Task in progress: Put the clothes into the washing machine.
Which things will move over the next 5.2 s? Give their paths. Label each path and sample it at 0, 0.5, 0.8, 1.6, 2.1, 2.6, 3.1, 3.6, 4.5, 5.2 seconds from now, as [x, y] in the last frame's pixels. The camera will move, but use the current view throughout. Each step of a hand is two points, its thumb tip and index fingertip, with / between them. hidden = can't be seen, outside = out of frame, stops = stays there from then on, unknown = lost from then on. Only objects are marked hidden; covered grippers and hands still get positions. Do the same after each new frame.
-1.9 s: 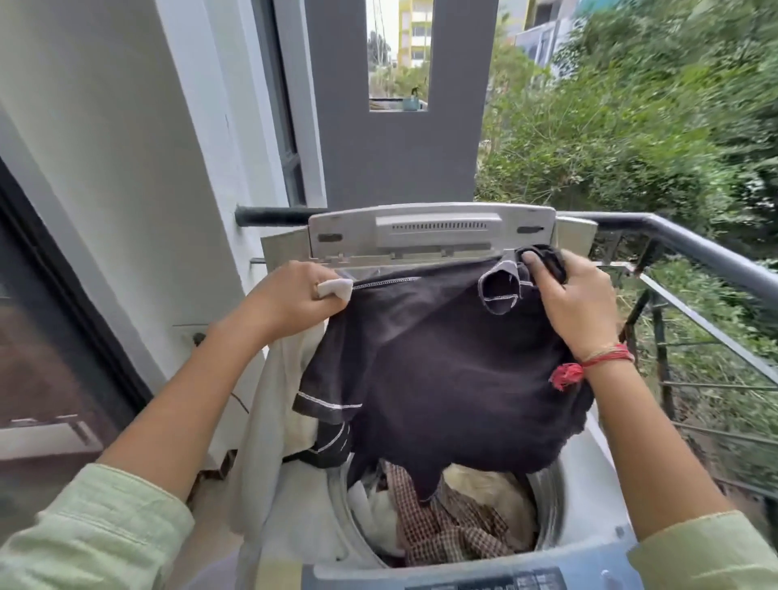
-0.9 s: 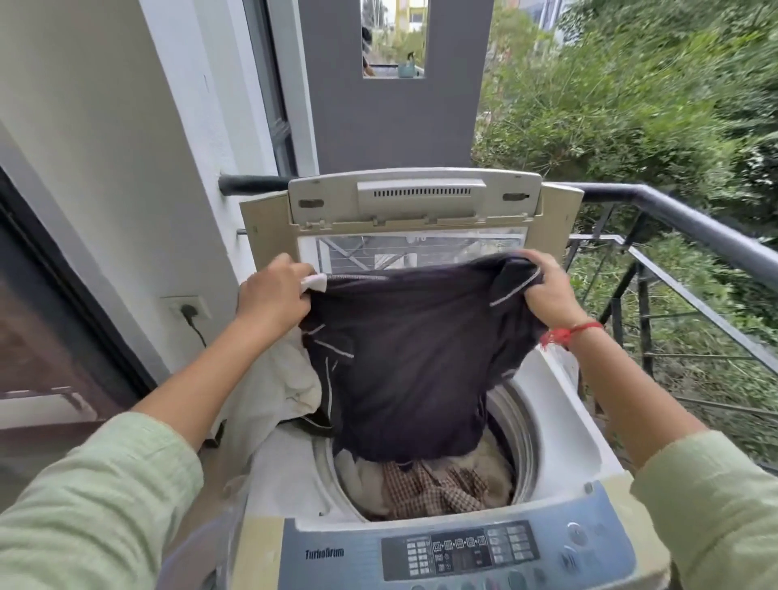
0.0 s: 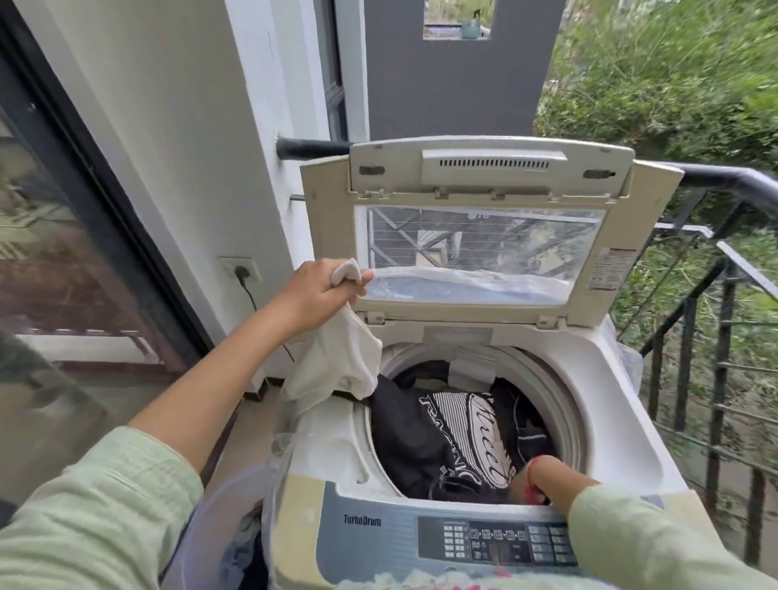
black T-shirt with white print: [468, 434] [460, 453] stops
white garment: [334, 353] [335, 345] [338, 321] [497, 269] [488, 416] [488, 343] [449, 423] [449, 450] [442, 443] [435, 438]
left hand: [370, 269]/[363, 296] [369, 256]/[368, 288] [333, 266]/[299, 256] [397, 157]/[422, 136] [380, 368]/[367, 360] [400, 374]/[427, 347] [435, 483]/[432, 446] [427, 464]/[430, 401] [443, 458]/[430, 441] [101, 538]/[91, 534]

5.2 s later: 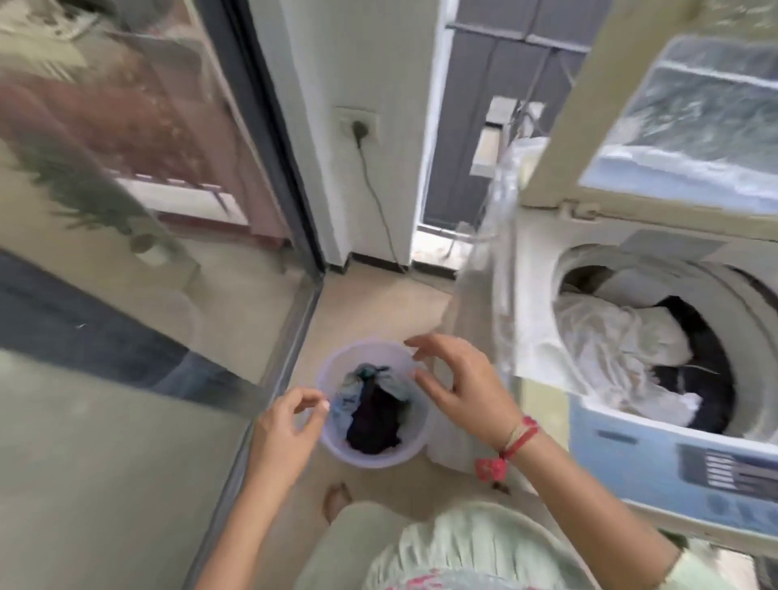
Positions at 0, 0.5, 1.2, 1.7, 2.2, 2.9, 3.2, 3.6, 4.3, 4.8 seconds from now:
plain dark garment: [374, 420] [374, 420] [370, 412] [376, 380] [353, 230] [580, 109] outside outside outside outside
left hand: [327, 406]/[325, 404] [300, 424]/[300, 418] [344, 429]/[342, 423] [346, 403]/[345, 377] [312, 309]/[314, 271] [419, 157]/[416, 155] outside/[749, 19] outside outside outside
right hand: [409, 370]/[404, 346] [355, 408]/[353, 401] [371, 430]/[383, 418] [399, 389]/[392, 385] [404, 204]/[398, 196] unknown

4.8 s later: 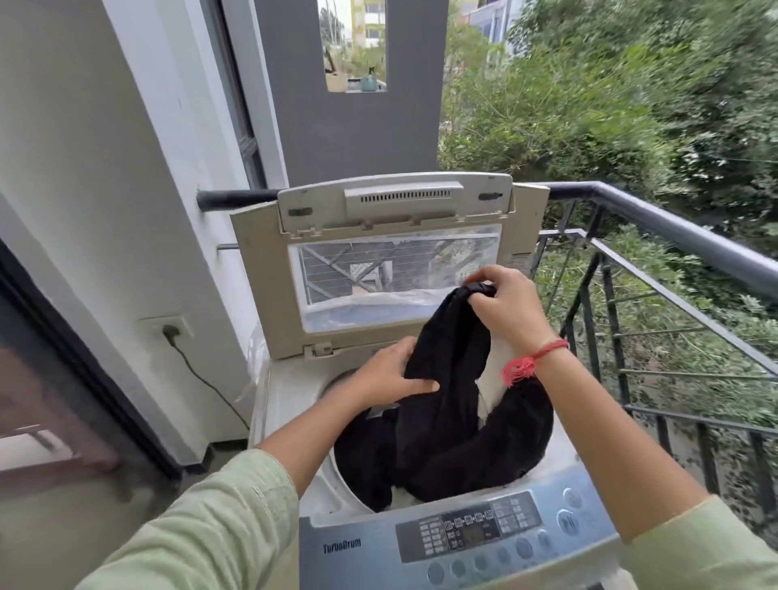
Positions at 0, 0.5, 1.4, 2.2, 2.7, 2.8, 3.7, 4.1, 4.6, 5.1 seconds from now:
plain dark garment: [450, 414] [413, 408] [410, 374] [410, 451] [409, 475] [411, 470] [409, 439] stops
left hand: [439, 382]/[431, 351] [386, 322]/[384, 319] [374, 315]/[375, 284] [396, 494]/[372, 417] [404, 511]/[370, 446] [402, 507]/[371, 443] outside outside outside outside
right hand: [476, 295]/[460, 283] [511, 369]/[460, 321] [501, 327]/[474, 315] [472, 469]/[430, 419] [456, 473]/[423, 436] [456, 470]/[424, 434] outside/[127, 521] outside outside outside

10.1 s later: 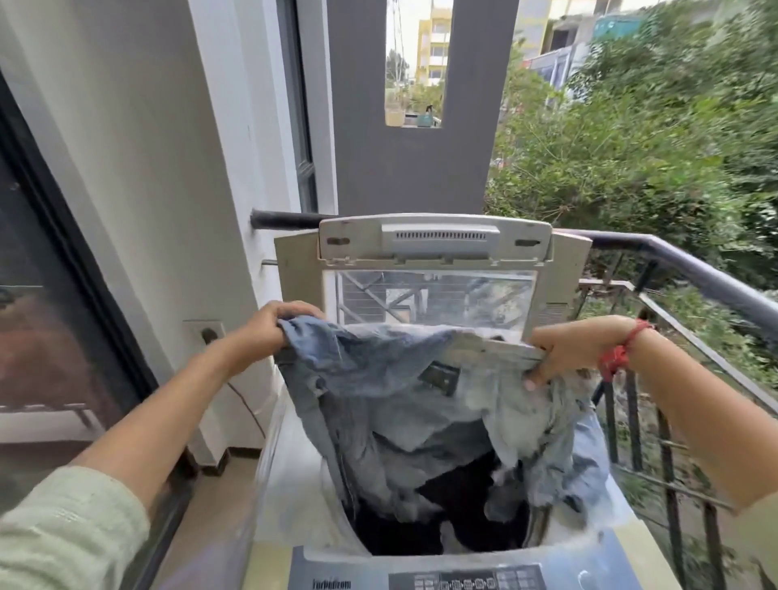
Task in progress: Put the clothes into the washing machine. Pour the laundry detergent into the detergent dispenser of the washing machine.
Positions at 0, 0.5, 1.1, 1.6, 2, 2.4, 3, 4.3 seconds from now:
blue denim shirt: [438, 408] [422, 400] [425, 492] [423, 514] [419, 509] [421, 521] [420, 513] [435, 510]
left hand: [310, 343]/[333, 340] [346, 356]/[358, 337] [432, 485]/[411, 489] [391, 574]/[403, 516] [387, 534]/[396, 467] [386, 553]/[396, 486] [393, 505]/[396, 477] [187, 477]/[195, 469]
right hand: [522, 381]/[531, 368] [510, 340]/[490, 323] [454, 508]/[460, 476] [440, 582]/[433, 526] [459, 546]/[441, 466] [460, 530]/[439, 477] [436, 507]/[437, 465] [351, 457]/[342, 454]

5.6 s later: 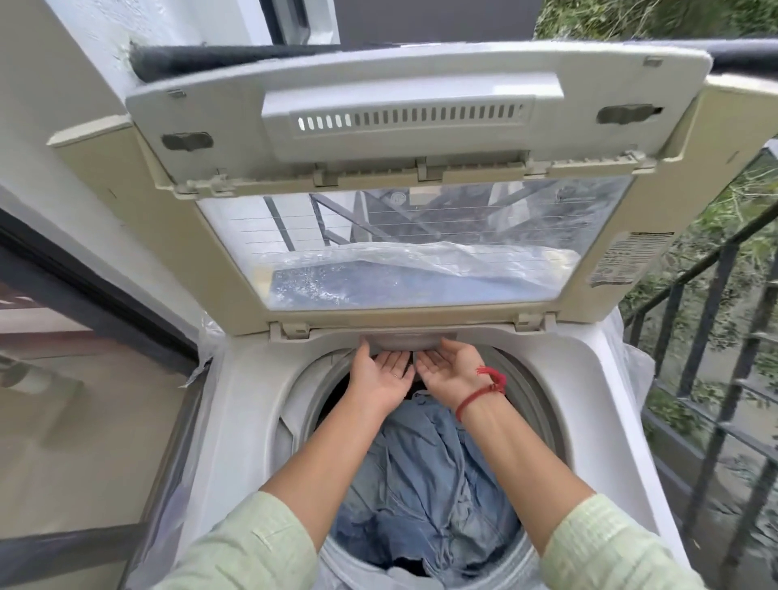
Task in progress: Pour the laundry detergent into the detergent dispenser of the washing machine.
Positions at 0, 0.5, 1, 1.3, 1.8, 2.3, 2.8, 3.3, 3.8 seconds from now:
gray detergent dispenser drawer: [407, 343] [408, 355] [410, 357] [408, 364] [408, 364] hidden hidden hidden hidden
left hand: [369, 332]/[398, 341] [366, 356]/[401, 361] [358, 370]/[384, 378] [337, 436]/[354, 436] outside unknown
right hand: [434, 340]/[423, 337] [435, 357]/[425, 363] [441, 357]/[441, 367] [435, 455]/[432, 453] outside outside unknown

